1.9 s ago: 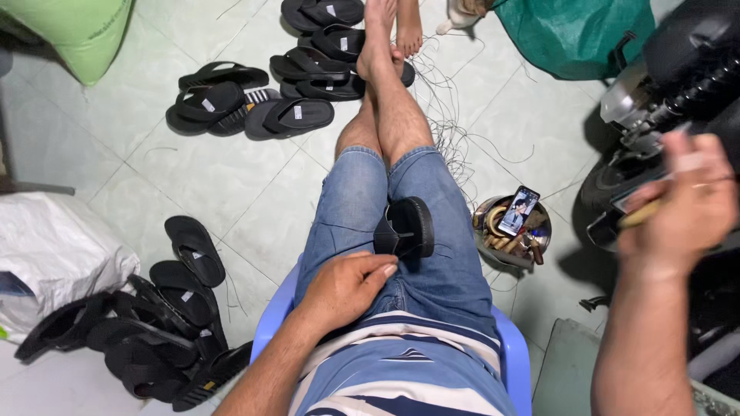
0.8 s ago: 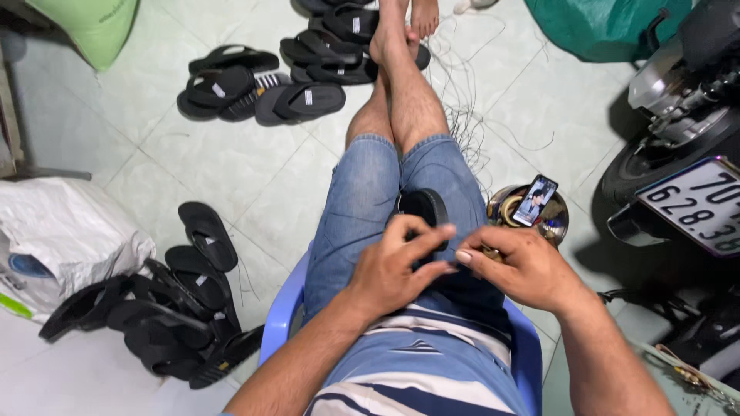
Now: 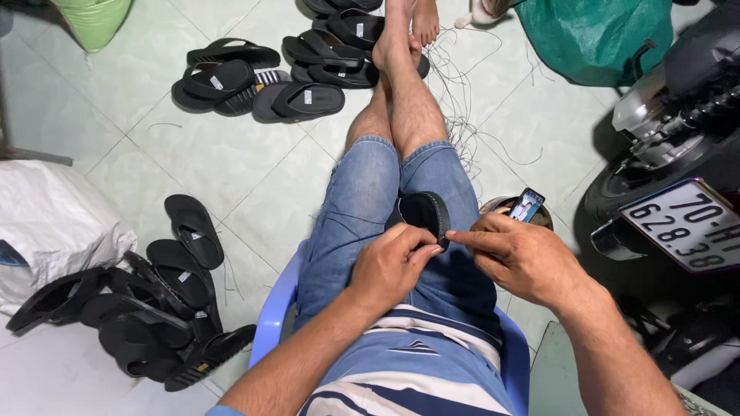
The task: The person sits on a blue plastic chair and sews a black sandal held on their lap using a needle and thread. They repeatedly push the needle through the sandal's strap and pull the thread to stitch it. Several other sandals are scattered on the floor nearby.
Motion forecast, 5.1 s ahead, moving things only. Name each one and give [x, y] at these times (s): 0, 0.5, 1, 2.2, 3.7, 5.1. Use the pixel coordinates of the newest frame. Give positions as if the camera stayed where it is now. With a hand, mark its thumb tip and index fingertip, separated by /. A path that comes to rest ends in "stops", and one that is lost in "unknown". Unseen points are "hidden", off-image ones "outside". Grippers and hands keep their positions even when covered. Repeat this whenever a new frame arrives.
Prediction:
wooden-handled sewing awl: [446, 237] [458, 232] [452, 236] [521, 223] hidden [487, 243]
thin black sewing thread: [356, 223] [355, 236] [355, 214] [354, 216] [376, 217] hidden
left hand: [436, 247]/[435, 240] [452, 241]/[454, 235] [426, 253]/[428, 251] [448, 249]/[453, 220] [420, 266]/[423, 241] [437, 249]/[436, 232]
right hand: [475, 254]/[453, 239] [476, 244]/[464, 236] [474, 251]/[461, 240] [498, 219]/[496, 196] [444, 251]/[439, 247] [459, 245]/[454, 239]

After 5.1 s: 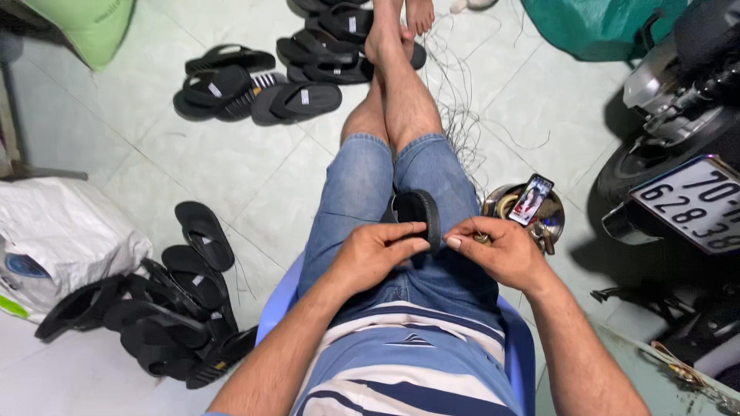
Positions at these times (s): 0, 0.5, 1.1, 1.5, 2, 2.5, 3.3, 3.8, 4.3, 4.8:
black flip-flop sandal: [414, 218] [415, 214] [413, 208] [413, 208] [414, 203] [426, 203] [426, 200] [423, 200] [425, 205] [418, 205]
wooden-handled sewing awl: [480, 237] [480, 243] [455, 239] [437, 236] [442, 232] [464, 233] [481, 239] [492, 243] [498, 251] [573, 236]
left hand: [427, 246]/[427, 228] [438, 256]/[430, 213] [386, 215]/[393, 211] [340, 223]/[365, 209] [435, 242]/[433, 235] [457, 241]/[459, 234] [450, 239]/[459, 229] [443, 234]/[467, 219] [431, 250]/[445, 217] [407, 262]/[414, 216]
right hand: [451, 241]/[446, 235] [452, 243]/[454, 246] [495, 222]/[480, 205] [461, 255]/[444, 240] [471, 248]/[449, 234] [485, 254]/[469, 240] [475, 253]/[460, 237] [527, 269]/[499, 244] [471, 242]/[467, 236] [455, 245]/[443, 246]

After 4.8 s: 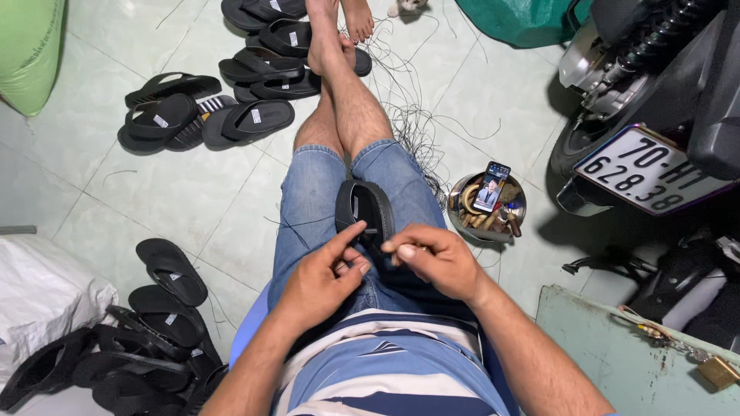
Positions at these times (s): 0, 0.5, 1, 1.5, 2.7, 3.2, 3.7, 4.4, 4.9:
black flip-flop sandal: [365, 214] [362, 217] [362, 217] [370, 215] [372, 213] [371, 212] [371, 226] stops
wooden-handled sewing awl: [512, 222] [584, 194] [428, 241] [439, 246] [408, 241] [409, 237] [436, 253] [477, 278] [438, 268]
thin black sewing thread: [303, 222] [306, 223] [303, 225] [305, 223] [306, 233] [303, 233] [307, 234] [310, 230] [327, 225]
left hand: [363, 271]/[363, 225] [358, 257]/[365, 245] [329, 320]/[349, 327] [377, 245]/[386, 227] [401, 253]/[405, 246] [402, 248]/[406, 242] [395, 278]/[401, 268] [387, 264]/[401, 250] [386, 282]/[383, 243]
right hand: [401, 248]/[391, 252] [619, 141]/[612, 146] [402, 244]/[398, 242] [411, 251]/[412, 252] [430, 254]/[418, 248] [422, 249]/[415, 239] [414, 285]/[411, 280] [444, 287]/[436, 246] [407, 271]/[409, 269]

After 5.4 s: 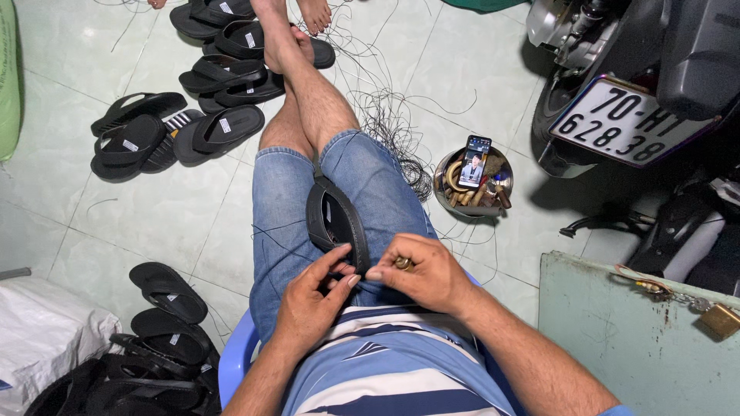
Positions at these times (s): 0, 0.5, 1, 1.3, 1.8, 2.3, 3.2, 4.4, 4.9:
wooden-handled sewing awl: [402, 263] [457, 231] [512, 198] [467, 221] [399, 257] [398, 262] [362, 258] [367, 250] [414, 257]
thin black sewing thread: [283, 226] [288, 224] [278, 227] [264, 233] [271, 235] [263, 235] [264, 274] [271, 263] [269, 259]
left hand: [355, 280]/[348, 247] [344, 287]/[333, 245] [339, 281]/[344, 265] [325, 282]/[338, 266] [334, 287]/[334, 250] [360, 279]/[357, 245] [352, 270]/[354, 264] [351, 256]/[350, 235] [341, 257]/[359, 235]
right hand: [370, 273]/[386, 272] [373, 272]/[350, 270] [534, 144]/[529, 147] [375, 257]/[360, 226] [375, 261]/[368, 258] [377, 273]/[374, 272] [390, 267]/[372, 259] [385, 261]/[376, 252] [396, 276]/[379, 250]

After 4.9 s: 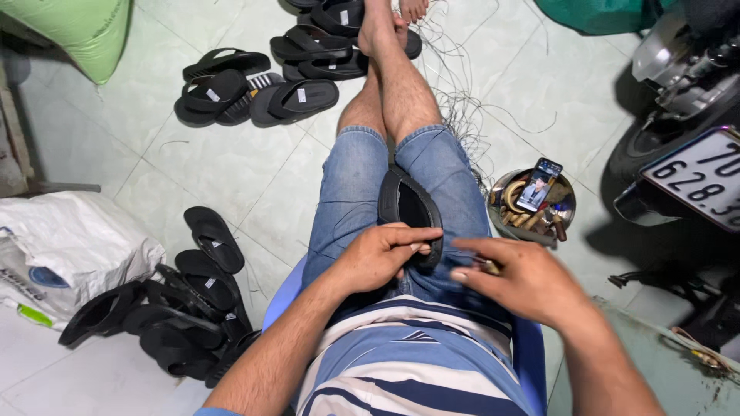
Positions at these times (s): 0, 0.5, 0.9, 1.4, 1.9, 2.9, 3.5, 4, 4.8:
wooden-handled sewing awl: [489, 266] [471, 245] [493, 227] [519, 206] [480, 259] [429, 244] [440, 248] [441, 247] [488, 242]
thin black sewing thread: [345, 231] [469, 233] [403, 247] [454, 187] [396, 226] [338, 223] [342, 232] [345, 229] [461, 243]
left hand: [415, 247]/[438, 231] [413, 268]/[415, 220] [404, 259]/[401, 209] [385, 260]/[400, 248] [403, 274]/[404, 242] [288, 202]/[274, 181] [432, 257]/[435, 253] [429, 259]/[433, 254] [432, 246]/[451, 233]
right hand: [466, 279]/[452, 250] [459, 243]/[451, 244] [418, 261]/[410, 249] [498, 219]/[509, 182] [455, 265]/[445, 253] [446, 262]/[434, 245] [464, 263]/[445, 257] [455, 263]/[449, 252] [523, 269]/[492, 243]

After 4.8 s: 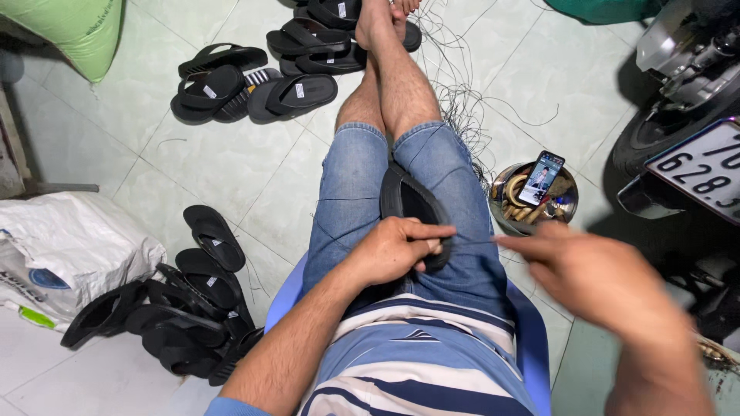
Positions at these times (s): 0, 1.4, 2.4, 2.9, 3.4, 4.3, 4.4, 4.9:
black flip-flop sandal: [414, 210] [409, 209] [406, 201] [401, 201] [403, 204] [399, 198] stops
wooden-handled sewing awl: [493, 239] [464, 272] [468, 247] hidden hidden [460, 252] [453, 251] [422, 247]
thin black sewing thread: [465, 240] hidden [454, 240] [420, 231] [347, 199] [343, 198] [341, 201] [334, 217]
left hand: [435, 244]/[455, 230] [427, 278]/[425, 236] [416, 266]/[416, 239] [395, 239]/[400, 227] [393, 270]/[399, 272] [425, 267]/[432, 255] [378, 232]/[387, 227] [408, 260]/[414, 237]
right hand: [529, 267]/[497, 240] [439, 270]/[439, 267] [452, 245]/[450, 259] [447, 239]/[447, 233] [437, 252]/[430, 242] [436, 258]/[431, 249] [451, 250]/[436, 224] [445, 265]/[430, 250]

